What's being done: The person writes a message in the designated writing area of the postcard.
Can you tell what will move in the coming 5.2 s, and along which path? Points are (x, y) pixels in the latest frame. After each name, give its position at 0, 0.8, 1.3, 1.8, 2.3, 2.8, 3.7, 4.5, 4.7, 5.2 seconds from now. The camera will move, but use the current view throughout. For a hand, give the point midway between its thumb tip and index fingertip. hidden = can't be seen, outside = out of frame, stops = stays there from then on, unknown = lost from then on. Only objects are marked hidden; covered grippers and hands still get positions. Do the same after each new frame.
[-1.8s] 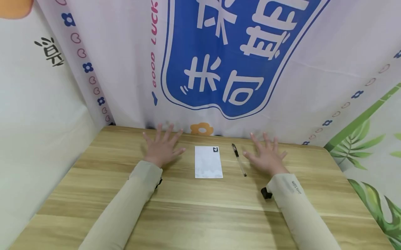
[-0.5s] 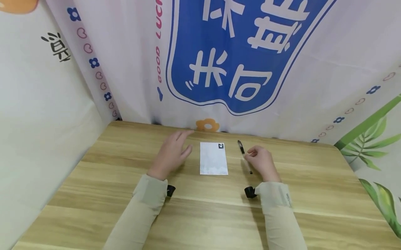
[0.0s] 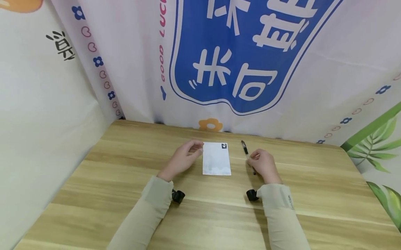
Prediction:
clear pen with black grip: (249, 158) (248, 158) (243, 157) (234, 156) (227, 158) (224, 160) (229, 148) (232, 148) stops
small dark pen cap: (243, 144) (240, 144) (232, 143) (220, 143) (210, 148) (208, 151) (210, 149) stops
left hand: (197, 146) (201, 152) (203, 155) (202, 153) (201, 150) (198, 149) (200, 149) (204, 149) stops
right hand: (243, 159) (244, 161) (239, 159) (232, 158) (224, 159) (219, 161) (224, 149) (219, 147) stops

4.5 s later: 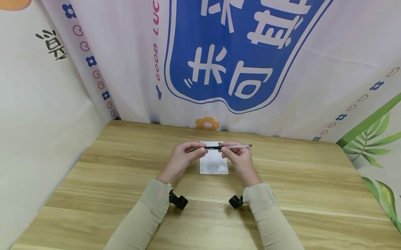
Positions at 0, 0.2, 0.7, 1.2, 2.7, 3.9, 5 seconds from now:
clear pen with black grip: (229, 147) (230, 147) (231, 149) (230, 151) (230, 153) (253, 142) (253, 143)
small dark pen cap: (207, 148) (209, 149) (209, 149) (208, 151) (205, 158) (174, 140) (165, 150)
left hand: (200, 148) (202, 149) (202, 149) (201, 151) (194, 157) (165, 142) (158, 153)
right hand: (215, 146) (217, 147) (216, 148) (214, 150) (214, 153) (238, 139) (237, 142)

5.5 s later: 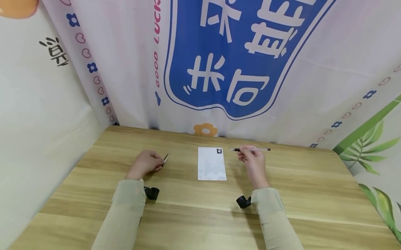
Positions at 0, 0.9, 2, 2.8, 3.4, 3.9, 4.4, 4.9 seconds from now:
clear pen with black grip: (250, 150) (251, 150) (252, 149) (252, 150) (243, 151) (231, 147) (222, 144) (220, 140)
left hand: (159, 162) (160, 148) (194, 161) (196, 167) (196, 168) unknown
right hand: (235, 148) (235, 148) (236, 147) (237, 147) (227, 150) (216, 144) (206, 142) (205, 140)

